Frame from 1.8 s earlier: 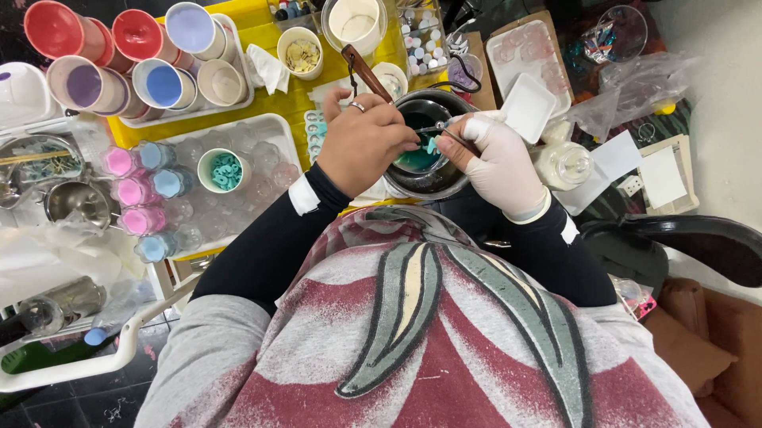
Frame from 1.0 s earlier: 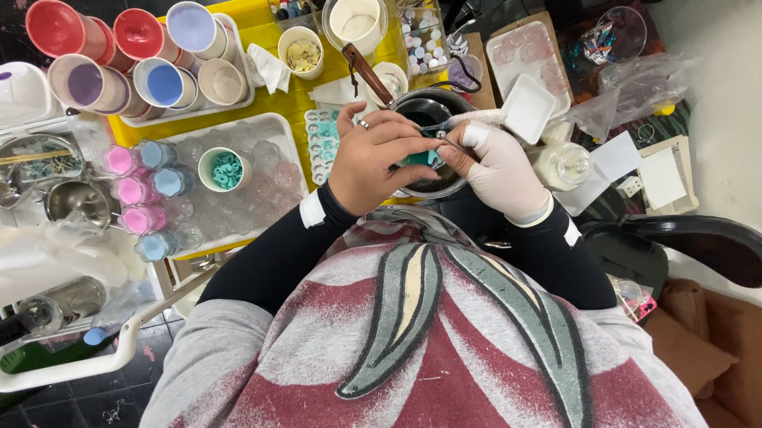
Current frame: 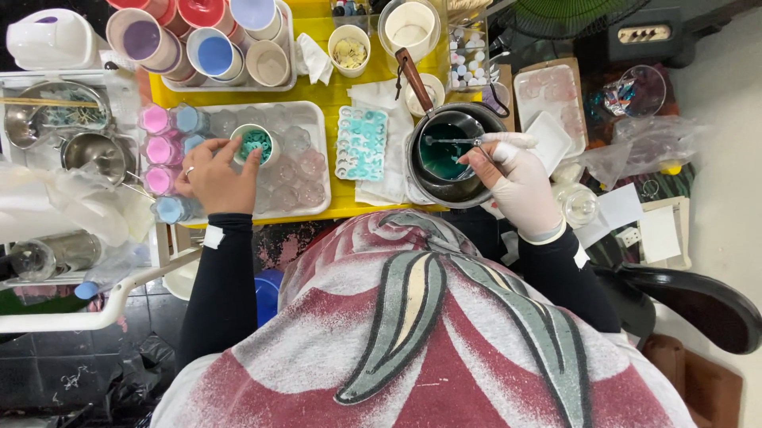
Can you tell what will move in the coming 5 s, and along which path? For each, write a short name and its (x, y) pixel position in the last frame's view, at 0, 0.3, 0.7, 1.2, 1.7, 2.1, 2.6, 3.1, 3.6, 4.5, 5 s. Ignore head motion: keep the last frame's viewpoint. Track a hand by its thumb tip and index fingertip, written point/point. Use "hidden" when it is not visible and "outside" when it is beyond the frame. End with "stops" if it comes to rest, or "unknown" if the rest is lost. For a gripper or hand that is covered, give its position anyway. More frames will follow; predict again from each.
silicone alphabet mold with teal letters: (361, 144) (361, 144) (367, 131) (372, 142) (365, 143) (352, 148) (373, 160) (366, 167) (355, 141) (474, 157) (470, 159)
thin metal ball-tipped tool: (489, 158) (495, 161) (500, 165) (504, 167) (506, 165) (503, 164) (515, 167) (514, 166) (517, 158) (483, 187) (471, 190)
left hand: (260, 153)/(241, 141) (312, 145)/(306, 136) (395, 158)/(356, 108) (381, 122)/(331, 92) (352, 113)/(344, 125) (332, 121)/(329, 135) (354, 127)/(360, 136) (358, 128)/(359, 133) (318, 106)/(330, 105) (436, 141)/(445, 141) (432, 135)/(443, 137)
right hand: (472, 157)/(463, 166) (477, 160)/(469, 165) (484, 165)/(474, 172) (489, 165)/(479, 170) (492, 165)/(481, 171) (489, 163)/(479, 168) (501, 167)/(491, 172) (501, 167)/(490, 171) (498, 158)/(490, 162) (456, 168)/(485, 126) (465, 154)/(479, 129)

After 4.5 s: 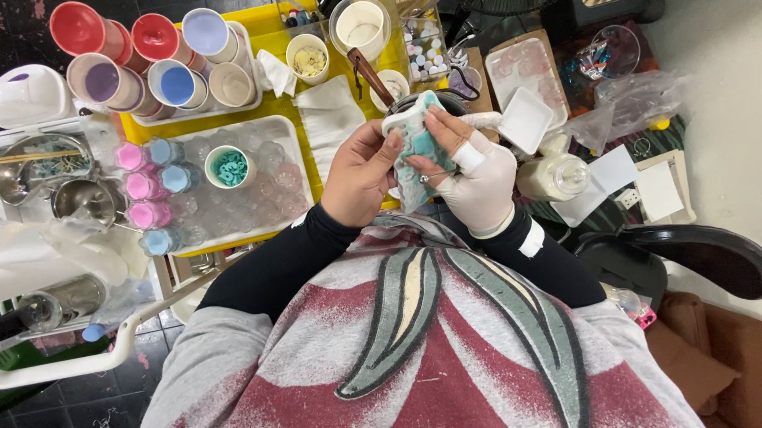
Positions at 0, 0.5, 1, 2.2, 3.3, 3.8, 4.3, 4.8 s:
silicone alphabet mold with teal letters: (416, 150) (413, 152) (365, 149) (340, 145) stops
thin metal ball-tipped tool: (438, 176) (427, 181) (511, 118) (473, 131) (476, 130) (458, 147) (464, 152) (466, 151)
small teal letter piece: (423, 143) (418, 138) (461, 124) (435, 136) (418, 147) (427, 140) (433, 141) (436, 147)
left hand: (390, 137)/(401, 136) (386, 132)/(398, 132) (318, 121)/(327, 120) (364, 119)/(358, 118) (416, 156)/(418, 159) (419, 149)/(426, 154) (420, 146)/(431, 152) (423, 149)/(430, 160)
right hand: (410, 161)/(429, 116) (416, 146)/(424, 120) (477, 111)/(468, 120) (447, 135)/(444, 137) (447, 141)/(450, 139) (435, 149)/(432, 137) (441, 153)/(440, 142) (442, 157)/(443, 147)

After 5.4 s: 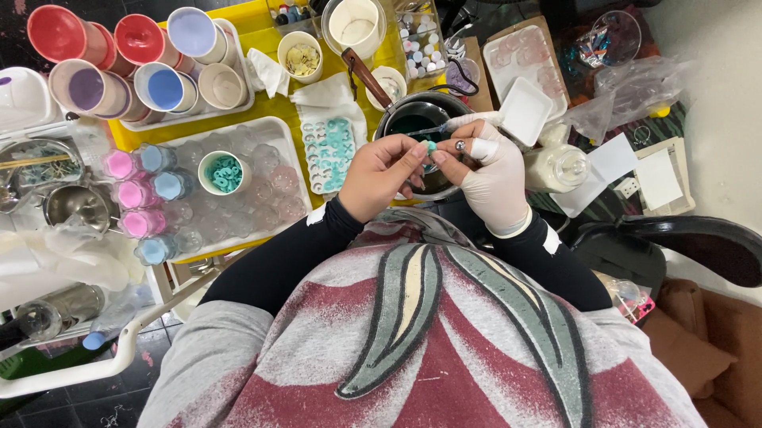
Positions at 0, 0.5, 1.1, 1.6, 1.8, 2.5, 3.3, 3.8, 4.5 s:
thin metal ball-tipped tool: (464, 152) (474, 149) (466, 160) (454, 140) (467, 142) (464, 145) (467, 151) (466, 157) (469, 160)
small teal letter piece: (430, 147) (432, 147) (430, 149) (425, 144) (427, 143) (426, 146) (433, 158) (428, 157) (429, 168)
left hand: (418, 149)/(427, 158) (418, 148)/(428, 161) (417, 148)/(426, 159) (414, 144)/(421, 153) (414, 145)/(423, 155) (414, 147)/(421, 157) (422, 161)/(427, 167) (420, 163)/(423, 166) (421, 171)/(423, 176)
right hand: (435, 158)/(437, 149) (439, 157)/(438, 153) (439, 159)/(441, 148) (440, 144)/(437, 131) (438, 153)/(435, 141) (435, 156)/(433, 148) (437, 161)/(432, 146) (436, 168)/(434, 156) (438, 177)/(438, 169)

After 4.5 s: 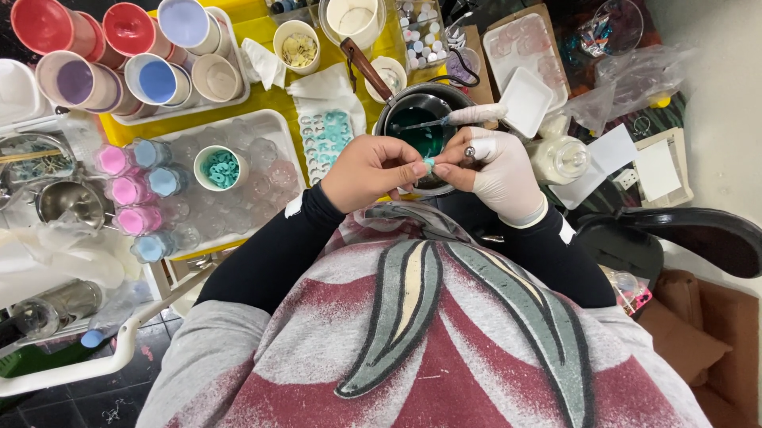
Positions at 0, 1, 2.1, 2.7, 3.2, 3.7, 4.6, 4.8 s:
thin metal ball-tipped tool: (469, 156) (469, 134) (450, 171) (453, 173) (455, 184) (451, 195) (443, 178) (446, 179)
left hand: (421, 167)/(423, 172) (413, 158)/(416, 168) (414, 153)/(419, 166) (416, 159)/(418, 172) (415, 159)/(420, 171) (417, 160)/(421, 172) (418, 164)/(416, 176) (424, 161)/(423, 171)
right hand: (438, 174)/(438, 165) (441, 156)/(444, 147) (431, 163)/(431, 145) (432, 165)/(433, 148) (432, 172)/(434, 156) (430, 169)/(434, 161) (429, 182)/(425, 154) (429, 178)/(430, 154)

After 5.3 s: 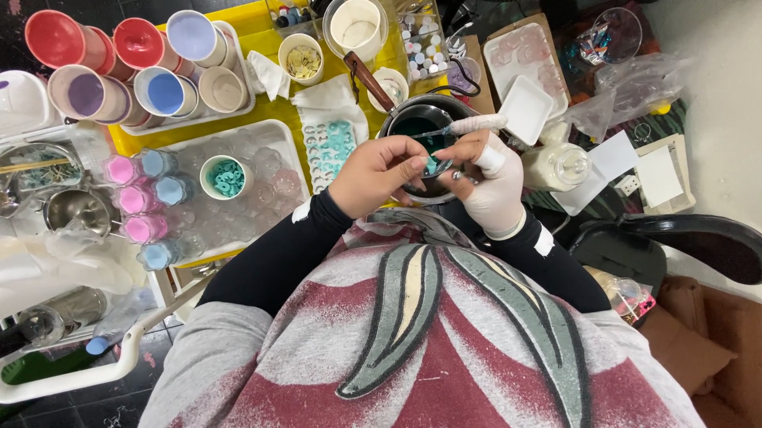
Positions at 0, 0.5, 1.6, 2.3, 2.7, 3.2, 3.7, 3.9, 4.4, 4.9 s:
thin metal ball-tipped tool: (466, 177) (447, 168) (461, 153) (480, 141) (447, 135) (464, 147) (463, 155) (463, 154) (459, 134) (448, 137)
small teal letter piece: (431, 165) (420, 176) (425, 165) (424, 156) (420, 154) (424, 157) (423, 165) (423, 164) (422, 156) (415, 152)
left hand: (422, 160)/(428, 165) (421, 168)/(417, 161) (422, 162)/(419, 179) (416, 158)/(417, 177) (415, 156)/(414, 172) (417, 157)/(419, 171) (418, 164)/(418, 178) (418, 164)/(418, 178) (415, 160)/(417, 174) (409, 155)/(413, 172)
right hand: (437, 174)/(444, 158) (429, 178)/(434, 176) (432, 171)/(434, 166) (444, 158)/(444, 155) (434, 141)/(433, 132) (433, 165)/(429, 154) (431, 170)/(431, 166) (431, 170)/(429, 165) (442, 148)/(436, 142) (432, 145)/(439, 142)

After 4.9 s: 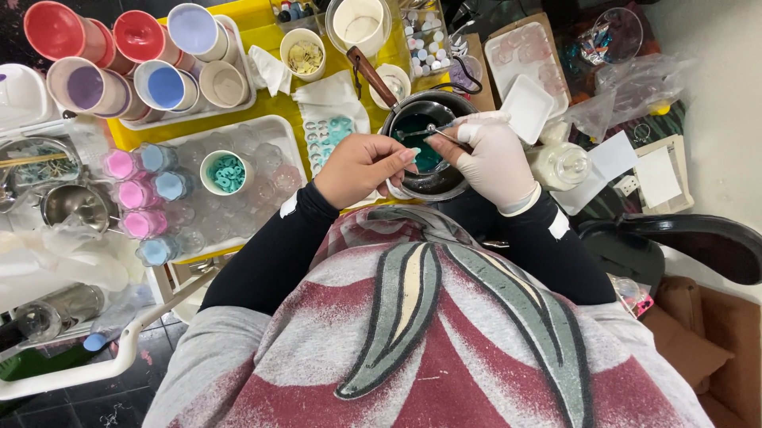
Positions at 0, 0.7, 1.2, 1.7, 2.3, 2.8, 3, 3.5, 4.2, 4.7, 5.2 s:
thin metal ball-tipped tool: (448, 137) (448, 138) (449, 140) (444, 143) (439, 142) (450, 140) (453, 135) (455, 140) (459, 136) (466, 135) (467, 154)
small teal letter piece: (416, 152) (416, 154) (415, 156) (416, 158) (416, 156) (420, 151) (425, 154) (428, 157) stops
left hand: (409, 155)/(413, 172) (408, 157)/(412, 171) (408, 158)/(411, 174) (410, 161)/(410, 176) (408, 160)/(411, 175) (414, 156)/(416, 168) (417, 157)/(419, 166) (419, 158)/(422, 165) (421, 171)/(418, 169) (420, 166)/(417, 171) (423, 164)/(427, 180)
right hand: (432, 145)/(439, 142) (433, 148)/(440, 144) (436, 150)/(442, 143) (438, 152)/(438, 141) (432, 157)/(444, 143) (434, 143)/(427, 143) (433, 146)/(429, 150) (433, 148)/(429, 154) (434, 157)/(433, 167) (441, 148)/(431, 154) (436, 162)/(436, 153)

